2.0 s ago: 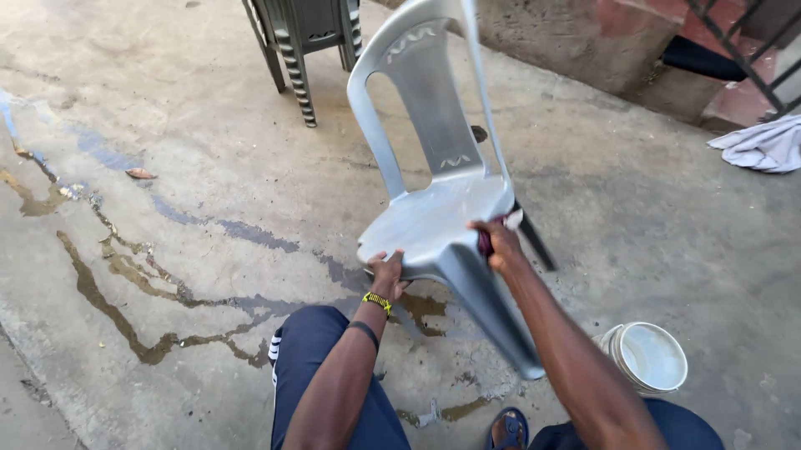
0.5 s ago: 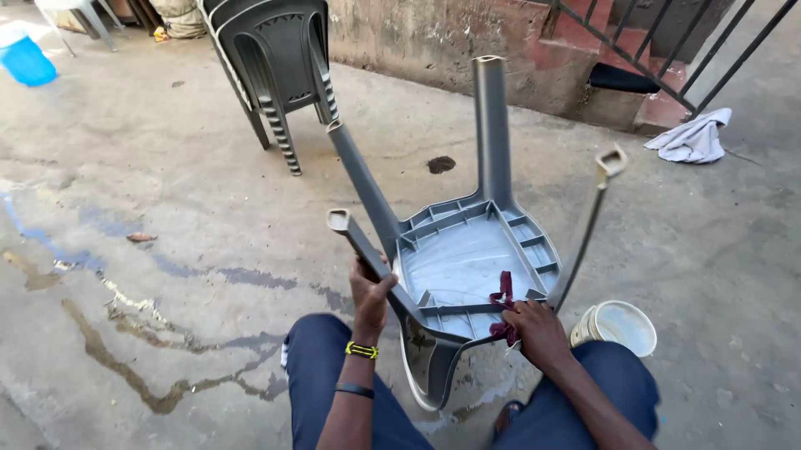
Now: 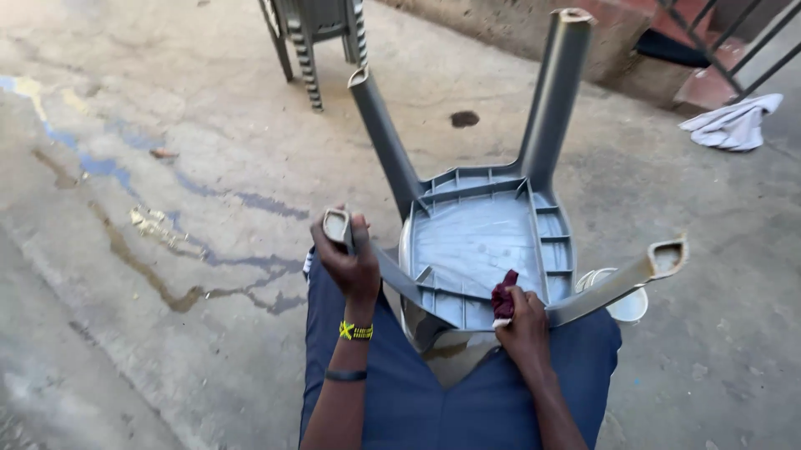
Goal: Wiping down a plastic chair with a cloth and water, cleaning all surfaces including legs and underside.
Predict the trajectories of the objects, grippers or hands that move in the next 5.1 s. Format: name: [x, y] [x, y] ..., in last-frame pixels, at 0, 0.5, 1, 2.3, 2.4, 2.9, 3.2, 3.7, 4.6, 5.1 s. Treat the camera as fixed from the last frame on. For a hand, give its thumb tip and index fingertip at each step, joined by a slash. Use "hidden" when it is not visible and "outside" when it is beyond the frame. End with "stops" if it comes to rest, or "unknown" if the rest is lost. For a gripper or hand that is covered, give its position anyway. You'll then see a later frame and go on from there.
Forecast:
grey plastic chair: [482, 247] [457, 239] [459, 239] [467, 218] [469, 217] [455, 193] [455, 195] [450, 185] [463, 216] [461, 211]
maroon cleaning cloth: [504, 297] [509, 258] [483, 213] [402, 272] [399, 262] [470, 248] [434, 269] [462, 234] [434, 277] [473, 291]
left hand: [355, 218]/[344, 211] [326, 227]/[338, 232] [329, 210]/[343, 221] [326, 194]/[340, 209] [328, 192]/[342, 206] [343, 189]/[348, 204] [348, 190]/[355, 204] [342, 191]/[350, 206] [365, 199]/[370, 214] [366, 193]/[371, 213]
right hand: [508, 322]/[504, 293] [490, 246]/[522, 236] [480, 203]/[501, 188] [399, 258]/[406, 248] [394, 251]/[401, 240] [466, 247]/[487, 241] [426, 296]/[422, 277] [454, 249]/[460, 225] [443, 313]/[428, 270] [466, 318]/[455, 281]

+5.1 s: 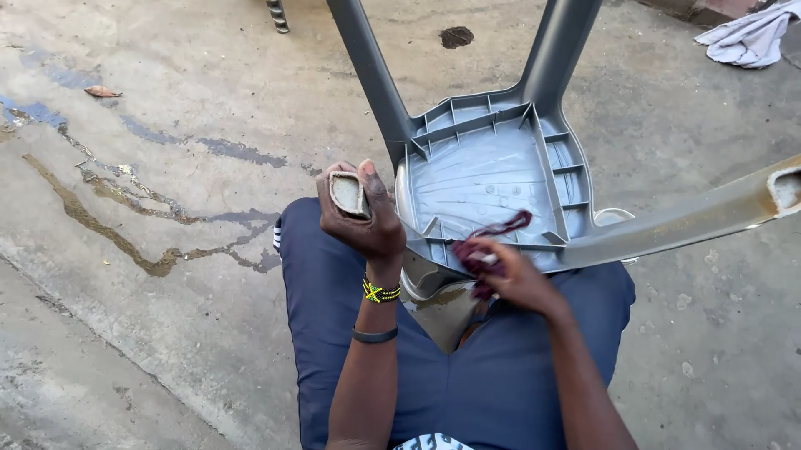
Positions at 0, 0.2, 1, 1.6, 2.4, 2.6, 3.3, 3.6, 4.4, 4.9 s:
grey plastic chair: [486, 181] [485, 177] [470, 152] [469, 172] [477, 177] [479, 175] [473, 171] [479, 173] [478, 177] [494, 181]
maroon cleaning cloth: [483, 255] [465, 253] [474, 221] [459, 241] [463, 241] [503, 231] [490, 233] [463, 239] [488, 252] [462, 267]
left hand: [361, 163]/[368, 186] [367, 158]/[370, 180] [380, 170]/[380, 191] [369, 169]/[369, 186] [356, 168]/[360, 191] [352, 167]/[359, 191] [351, 166]/[360, 188] [357, 166]/[360, 185] [342, 162]/[353, 182] [350, 161]/[358, 180]
right hand: [475, 284]/[463, 244] [457, 283]/[444, 248] [466, 227]/[466, 223] [454, 279]/[450, 256] [474, 263]/[466, 231] [506, 239]/[508, 211] [498, 234]/[509, 217] [450, 293]/[447, 259] [491, 276]/[490, 262] [480, 281]/[482, 277]

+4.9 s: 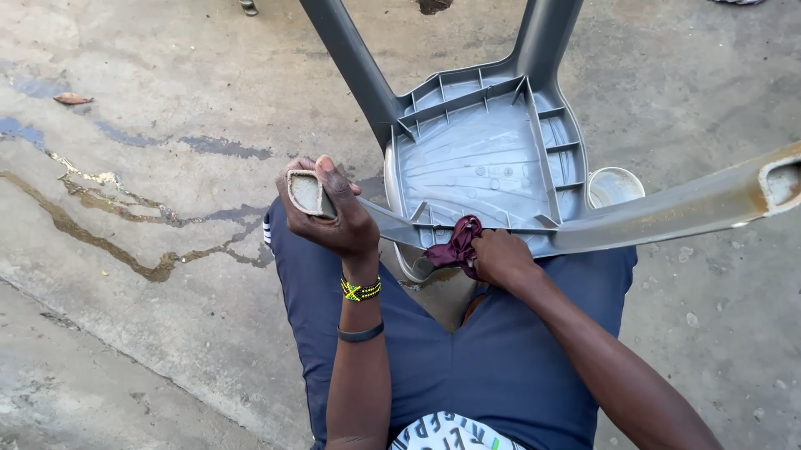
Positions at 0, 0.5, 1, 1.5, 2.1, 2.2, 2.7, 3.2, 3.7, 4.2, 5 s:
grey plastic chair: [476, 162] [486, 159] [489, 160] [496, 156] [482, 158] [480, 163] [493, 177] [496, 178] [500, 166] [501, 170] [497, 177]
maroon cleaning cloth: [458, 246] [454, 241] [460, 237] [461, 224] [474, 200] [468, 202] [468, 215] [472, 216] [474, 203] [446, 191] [469, 209]
left hand: [319, 157]/[332, 175] [318, 156]/[333, 175] [314, 155]/[329, 171] [331, 121]/[342, 141] [297, 62]/[301, 83] [294, 63]/[296, 81] [319, 70]/[324, 90] [331, 69]/[336, 94] [329, 61]/[337, 86] [325, 41]/[330, 65] [293, 52]/[301, 74]
right hand: [477, 259]/[479, 255] [472, 240]/[477, 242] [475, 252]/[469, 227] [483, 230]/[482, 216] [499, 175]/[500, 162] [501, 198]/[501, 185] [502, 233]/[486, 211] [509, 219]/[503, 196] [502, 201]/[493, 175] [463, 205]/[450, 181] [483, 244]/[475, 224]

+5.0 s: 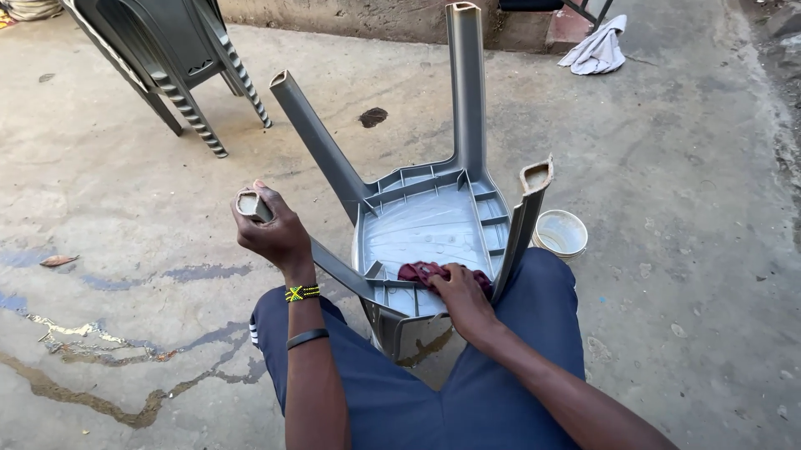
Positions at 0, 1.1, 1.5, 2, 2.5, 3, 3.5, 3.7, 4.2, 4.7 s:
grey plastic chair: [427, 238] [433, 242] [421, 250] [426, 251] [426, 252] [417, 245] [420, 249] [424, 256] [438, 246] [392, 207]
maroon cleaning cloth: [428, 273] [427, 281] [398, 279] [401, 273] [395, 280] [362, 278] [355, 272] [351, 270] [394, 274] [414, 269]
left hand: [255, 184]/[263, 197] [274, 183]/[278, 197] [271, 180]/[275, 194] [280, 177]/[285, 192] [266, 177]/[270, 189] [246, 153]/[239, 171] [423, 136]/[450, 140] [416, 154]/[443, 165] [308, 153]/[259, 139] [324, 245]/[318, 262]
right hand: [449, 300]/[437, 283] [451, 286]/[429, 268] [424, 287]/[406, 276] [413, 267]/[405, 255] [407, 273]/[393, 261] [382, 290]/[361, 269] [391, 285]/[376, 260] [388, 284]/[372, 262] [415, 288]/[388, 269] [428, 267]/[412, 252]

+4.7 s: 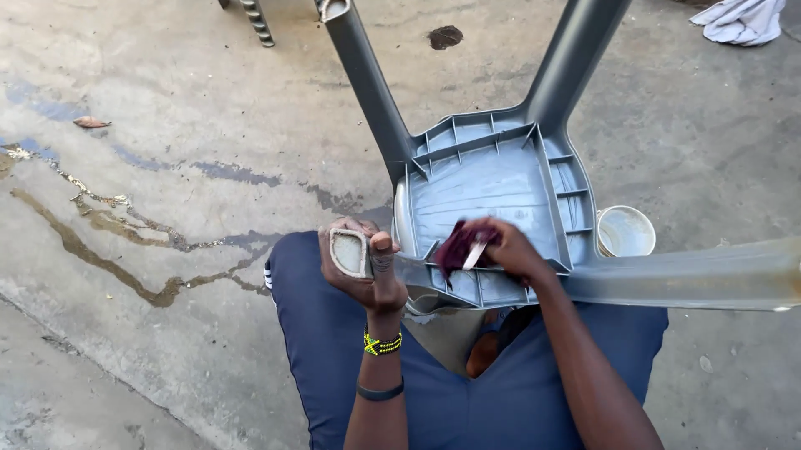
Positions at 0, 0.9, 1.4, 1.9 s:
grey plastic chair: [486, 200] [457, 205] [458, 199] [453, 212]
maroon cleaning cloth: [463, 246] [418, 214] [450, 207] [434, 204]
left hand: [387, 231]/[372, 241] [351, 247]/[340, 246] [373, 245]/[359, 243] [344, 244]/[343, 243]
right hand: [480, 249]/[465, 227] [420, 230]/[410, 199] [406, 195]/[405, 172] [417, 223]/[407, 204]

